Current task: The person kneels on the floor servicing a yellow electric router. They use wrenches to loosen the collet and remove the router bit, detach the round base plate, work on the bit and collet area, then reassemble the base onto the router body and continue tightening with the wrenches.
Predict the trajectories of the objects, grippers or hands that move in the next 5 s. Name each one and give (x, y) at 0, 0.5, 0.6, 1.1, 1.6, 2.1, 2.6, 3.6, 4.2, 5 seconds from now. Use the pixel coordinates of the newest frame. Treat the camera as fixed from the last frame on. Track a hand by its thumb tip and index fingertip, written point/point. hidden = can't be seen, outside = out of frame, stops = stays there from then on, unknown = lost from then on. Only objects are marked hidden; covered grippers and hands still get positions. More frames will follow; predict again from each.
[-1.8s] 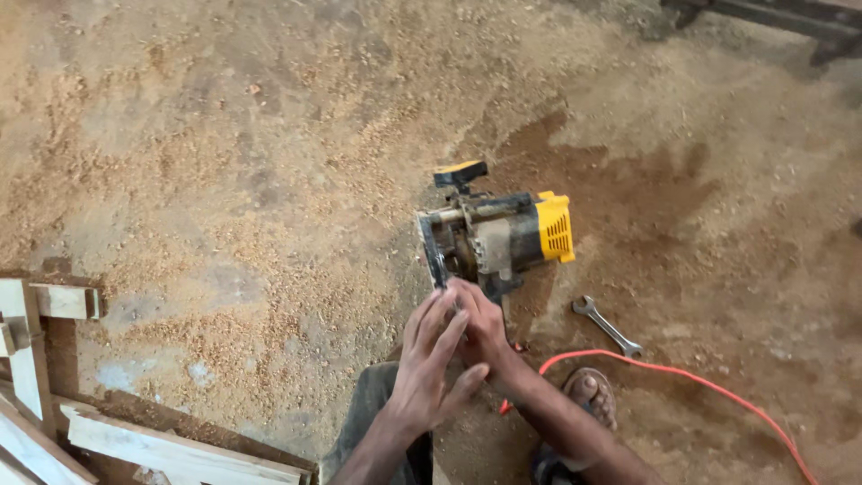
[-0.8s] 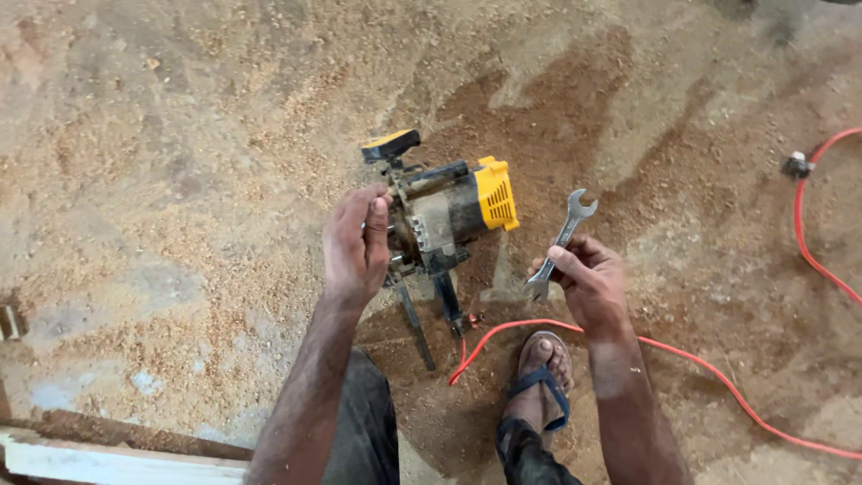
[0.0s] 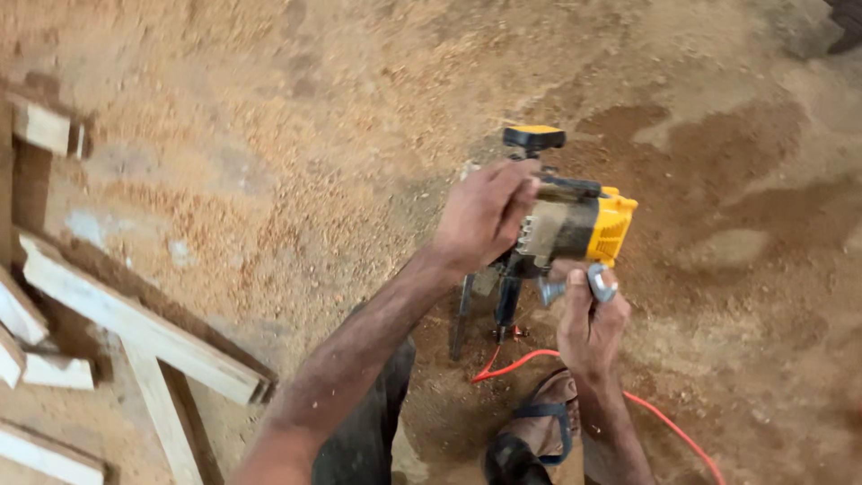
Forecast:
large silver open-end wrench: (576, 284) (541, 250) (533, 252) (521, 256) (509, 274) (517, 266) (504, 275) (543, 314) (528, 280) (539, 251)
left hand: (534, 183)/(537, 165) (516, 317)/(530, 292) (504, 340)/(521, 314) (513, 351)/(513, 329) (511, 222)/(504, 230) (515, 193)/(509, 216) (518, 206)/(525, 194) (506, 187)/(512, 184) (532, 195)/(511, 226) (494, 234)/(473, 261)
right hand: (576, 272)/(564, 269) (552, 250)/(549, 236) (544, 255)/(543, 240) (532, 276)/(535, 262) (494, 281)/(511, 259) (506, 261)/(511, 246) (487, 269)/(501, 249) (550, 350)/(549, 334) (529, 309)/(533, 286) (534, 280)/(539, 261)

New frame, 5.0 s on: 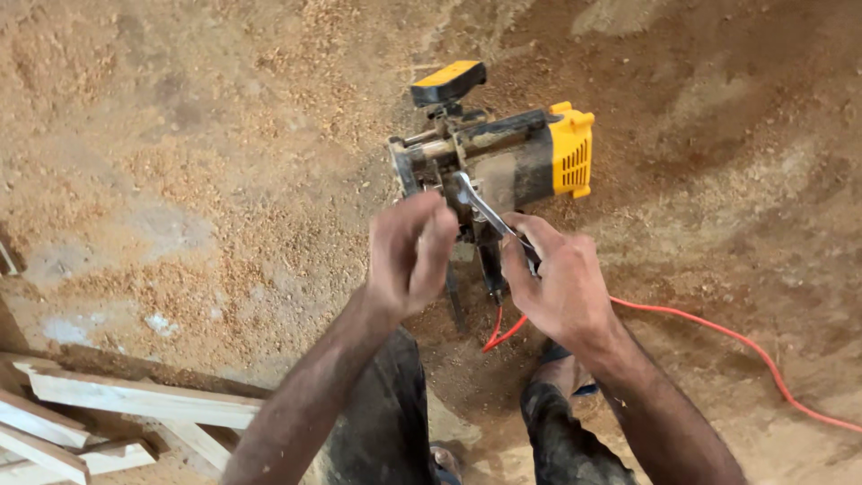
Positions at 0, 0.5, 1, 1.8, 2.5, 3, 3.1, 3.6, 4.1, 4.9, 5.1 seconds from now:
large silver open-end wrench: (496, 221) (489, 223) (471, 234) (448, 213) hidden hidden hidden (459, 224) (468, 225) (457, 229) (466, 245)
slim silver open-end wrench: hidden hidden (447, 278) (439, 240) hidden hidden hidden hidden hidden (440, 235) (441, 237)
left hand: (440, 221)/(433, 250) (442, 210)/(443, 241) (460, 286)/(444, 263) (456, 242)/(450, 245) outside/(437, 47) outside/(425, 37) outside/(409, 19) outside/(396, 29) (417, 167)/(421, 214) (412, 259)/(407, 307) (417, 260)/(411, 307)
right hand: (508, 242)/(508, 217) (502, 251)/(498, 223) (491, 273)/(484, 240) (446, 253)/(450, 228) (440, 44)/(422, 90) (465, 31)/(425, 98) (445, 73)/(410, 109) (468, 250)/(471, 237) (484, 254)/(491, 237) (478, 278)/(474, 252) (491, 297)/(484, 255)

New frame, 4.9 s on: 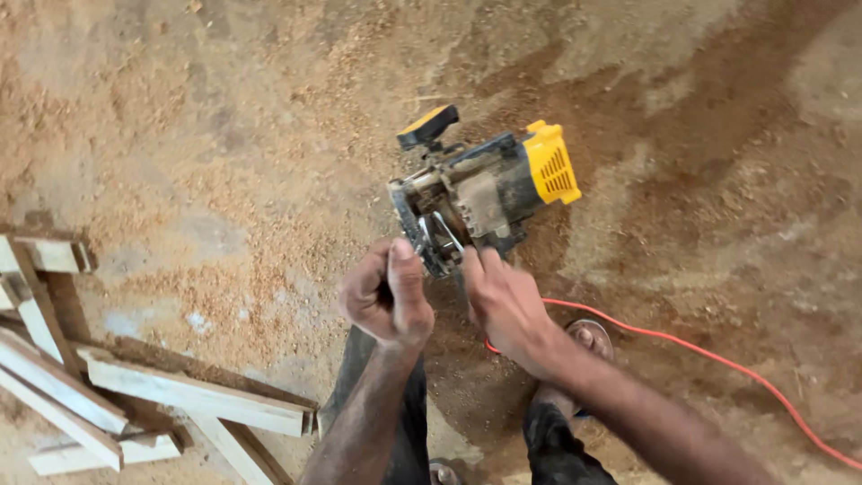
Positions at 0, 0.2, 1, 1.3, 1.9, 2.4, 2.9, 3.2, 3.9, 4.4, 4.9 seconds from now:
large silver open-end wrench: (455, 241) (465, 258) (419, 181) (401, 151) (396, 153) (457, 251) (450, 249) (450, 245) hidden hidden hidden
left hand: (397, 255)/(396, 302) (401, 256)/(398, 301) (414, 243)/(411, 283) (403, 231)/(402, 274) (383, 175)/(391, 215) (364, 125)/(381, 168) (378, 180)/(401, 215) (349, 108)/(366, 146) (382, 214)/(391, 253) (373, 195)/(384, 231) (390, 181)/(403, 198)
right hand: (475, 288)/(470, 262) (489, 309)/(483, 267) (435, 216)/(445, 217) (386, 146)/(402, 154) (379, 156)/(395, 167) (451, 275)/(459, 258) (455, 287)/(465, 279) (452, 268)/(466, 277) (426, 221)/(433, 217) (390, 169)/(401, 172) (386, 179)/(407, 185)

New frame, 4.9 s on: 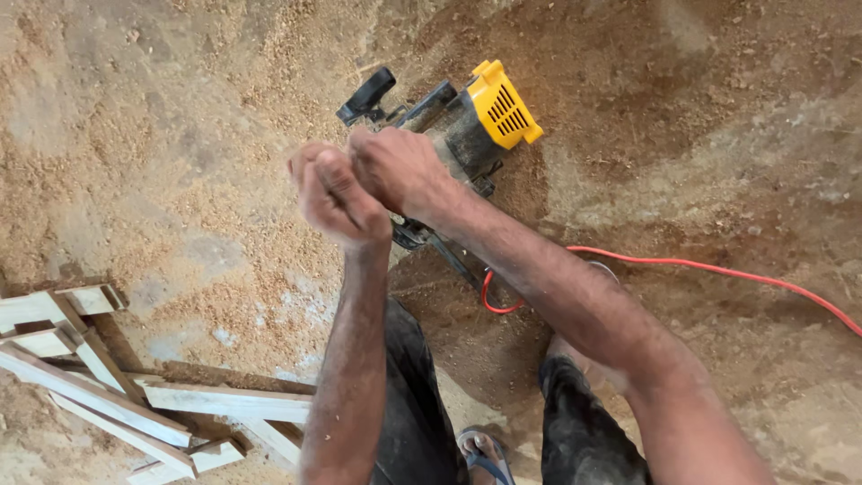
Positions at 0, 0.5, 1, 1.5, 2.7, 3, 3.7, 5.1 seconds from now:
large silver open-end wrench: hidden hidden (438, 240) hidden (624, 171) (623, 194) stops
slim silver open-end wrench: hidden hidden (372, 202) hidden (481, 245) (472, 238) (472, 245) (454, 251)
left hand: (331, 159)/(355, 175) (293, 100)/(328, 117) (306, 185)/(342, 200) (346, 189)/(367, 208) (413, 233)/(398, 201) (427, 215)/(417, 196) (410, 222)/(412, 212) (463, 275)/(460, 275)
right hand: (349, 161)/(375, 163) (407, 212)/(408, 206) (455, 263)/(456, 246) (353, 151)/(370, 154) (611, 195)/(638, 183) (488, 255)/(502, 230) (474, 262)/(483, 240) (539, 271)/(552, 259)

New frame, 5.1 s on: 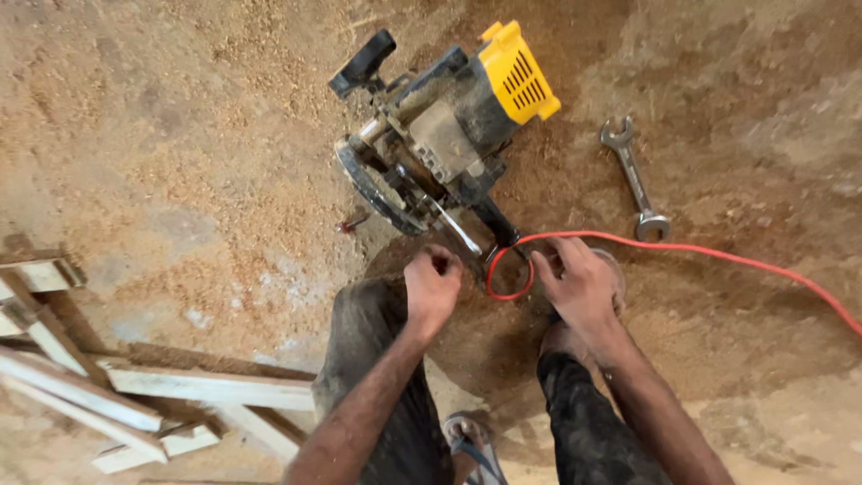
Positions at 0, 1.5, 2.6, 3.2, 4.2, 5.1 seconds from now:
yellow and black electric router: (447, 128) (489, 112) (508, 111) (505, 113) (479, 121) (491, 105)
left hand: (455, 259)/(452, 258) (495, 173)/(489, 153) (502, 174)/(494, 155) (487, 185)/(483, 161) (357, 181)/(357, 179) (352, 189)/(355, 185)
right hand: (536, 257)/(550, 244) (559, 200)/(577, 170) (564, 198)/(587, 170) (563, 202)/(581, 175) (539, 201)/(549, 187) (531, 197)/(542, 170)

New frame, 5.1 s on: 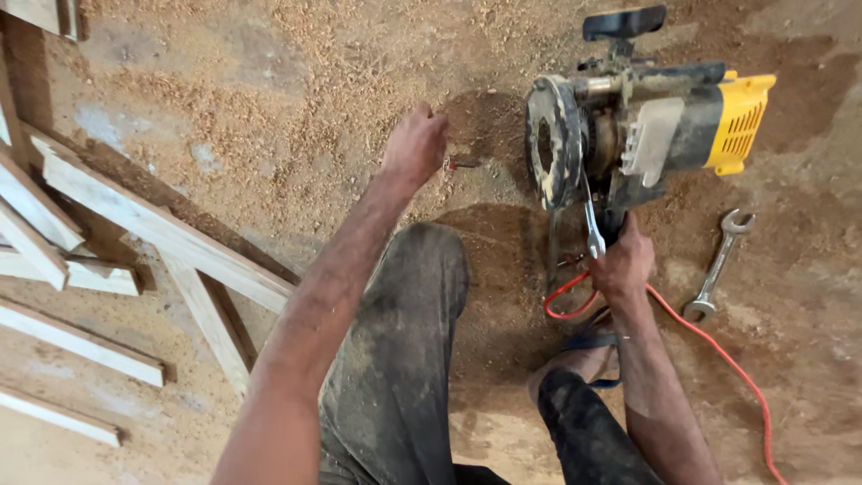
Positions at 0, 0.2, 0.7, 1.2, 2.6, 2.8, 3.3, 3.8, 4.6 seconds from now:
red-tipped router bit: (461, 162) (461, 162) (461, 162) (461, 174) hidden hidden (801, 312) (822, 318) (822, 318)
small metal collet sleeve: hidden hidden (518, 285) (584, 310) hidden (577, 311) hidden hidden hidden
left hand: (442, 125)/(444, 123) (448, 173)/(456, 174) (500, 252)/(504, 224) (453, 184)/(459, 177) (551, 342)/(600, 301) (564, 328)/(609, 286) (622, 391)/(659, 352) (544, 465)/(562, 430) outside
right hand: (591, 228)/(614, 211) (606, 254)/(623, 246) (531, 290)/(524, 280) (594, 324)/(588, 304) (564, 325)/(564, 317) (581, 323)/(580, 305) (779, 319)/(777, 312) (603, 344)/(607, 334) (561, 265)/(566, 263)

